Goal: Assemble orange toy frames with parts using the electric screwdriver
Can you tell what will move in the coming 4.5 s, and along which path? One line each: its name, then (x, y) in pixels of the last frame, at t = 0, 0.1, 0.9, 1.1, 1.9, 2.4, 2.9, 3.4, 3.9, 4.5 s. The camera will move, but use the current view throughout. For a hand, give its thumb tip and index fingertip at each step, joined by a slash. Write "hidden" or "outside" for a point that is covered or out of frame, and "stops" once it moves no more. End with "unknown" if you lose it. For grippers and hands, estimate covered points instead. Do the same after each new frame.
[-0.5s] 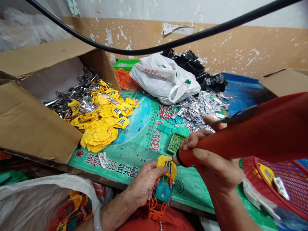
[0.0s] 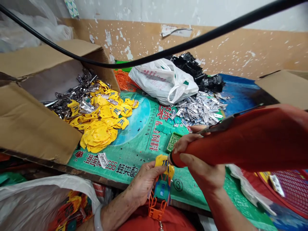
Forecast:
orange electric screwdriver: (238, 141) (239, 142) (219, 115) (217, 115) (225, 113) (247, 144) (240, 141) (234, 145) (243, 153) (223, 114)
left hand: (170, 168)/(171, 167) (169, 168)/(172, 167) (169, 167)/(170, 170) (170, 167)/(171, 170) (169, 165)/(169, 168) (166, 163)/(166, 164) (166, 163)/(166, 164) (165, 163)/(165, 164) (165, 163)/(164, 164) (166, 163)/(168, 166)
right hand: (179, 152)/(192, 132) (179, 152)/(193, 132) (185, 124)/(190, 124) (184, 124)/(190, 123) (188, 123)/(192, 123) (197, 156)/(210, 125) (190, 155)/(203, 126) (182, 158)/(189, 143) (182, 162)/(192, 140) (188, 124)/(193, 124)

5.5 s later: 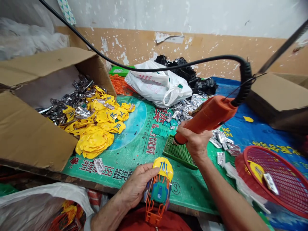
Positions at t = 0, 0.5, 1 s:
orange electric screwdriver: (207, 118) (241, 131) (232, 145)
right hand: (179, 127)/(183, 127) (198, 143)/(209, 122) (185, 159)/(197, 133)

